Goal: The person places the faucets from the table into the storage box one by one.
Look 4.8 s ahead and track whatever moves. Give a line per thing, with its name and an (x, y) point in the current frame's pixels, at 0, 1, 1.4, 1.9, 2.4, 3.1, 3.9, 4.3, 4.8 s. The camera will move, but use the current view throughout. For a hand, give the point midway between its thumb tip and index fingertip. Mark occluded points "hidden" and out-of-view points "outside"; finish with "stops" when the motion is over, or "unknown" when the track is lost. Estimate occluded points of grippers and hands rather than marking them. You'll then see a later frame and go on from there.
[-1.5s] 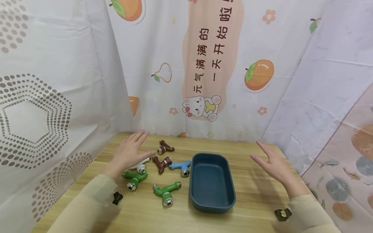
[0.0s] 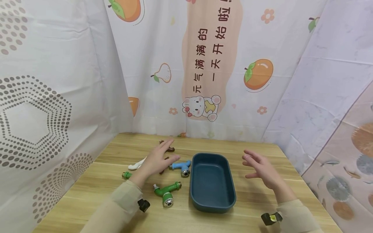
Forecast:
left hand: (175, 148) (185, 155) (186, 157) (187, 161) (189, 163) (188, 163) (170, 152) (158, 150) (149, 153)
right hand: (245, 154) (237, 162) (234, 165) (231, 169) (229, 171) stops

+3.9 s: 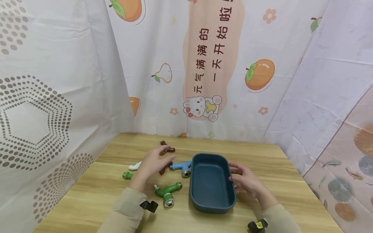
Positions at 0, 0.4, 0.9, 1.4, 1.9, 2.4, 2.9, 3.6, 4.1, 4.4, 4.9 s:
white faucet: (136, 166) (136, 166) (136, 166) (136, 166) (136, 166) (144, 163) (144, 163) (143, 162) (143, 154) (143, 151) (143, 147)
left hand: (171, 152) (159, 150) (150, 153) (145, 160) (143, 163) (143, 166) (143, 167) (143, 166) (143, 158) (143, 153) (143, 150)

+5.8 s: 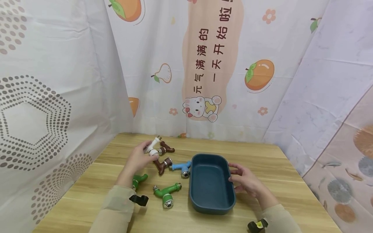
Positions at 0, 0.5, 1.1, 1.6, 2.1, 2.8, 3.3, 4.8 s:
white faucet: (152, 147) (162, 146) (174, 145) (185, 145) (193, 147) (203, 153) (210, 159) (209, 172)
left hand: (152, 150) (164, 148) (177, 147) (187, 148) (194, 149) (205, 156) (213, 164) (214, 166)

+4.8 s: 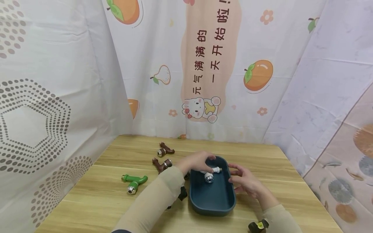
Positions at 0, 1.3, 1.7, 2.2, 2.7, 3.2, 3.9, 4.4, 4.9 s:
left hand: (214, 167) (197, 156) (187, 155) (176, 154) (166, 157) (153, 158) (141, 163) (135, 170) (130, 180)

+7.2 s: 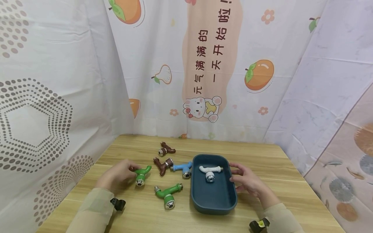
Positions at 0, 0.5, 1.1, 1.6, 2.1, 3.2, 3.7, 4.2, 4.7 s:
green faucet: (141, 174) (144, 170) (150, 165) (154, 161) (159, 158) (171, 154) (177, 153) (184, 152) (191, 153)
left hand: (135, 176) (138, 171) (145, 166) (148, 162) (154, 159) (166, 155) (173, 153) (180, 152) (188, 153)

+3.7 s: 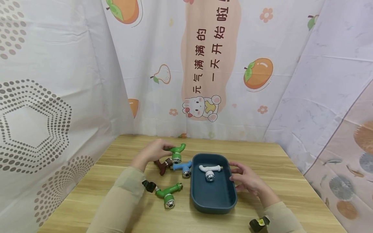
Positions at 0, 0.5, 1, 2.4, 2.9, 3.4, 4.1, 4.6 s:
green faucet: (177, 152) (184, 152) (191, 153) (208, 166) (212, 171) (215, 175) (212, 186) (212, 186)
left hand: (173, 153) (180, 152) (187, 153) (204, 165) (209, 170) (212, 174) (215, 174) (213, 170)

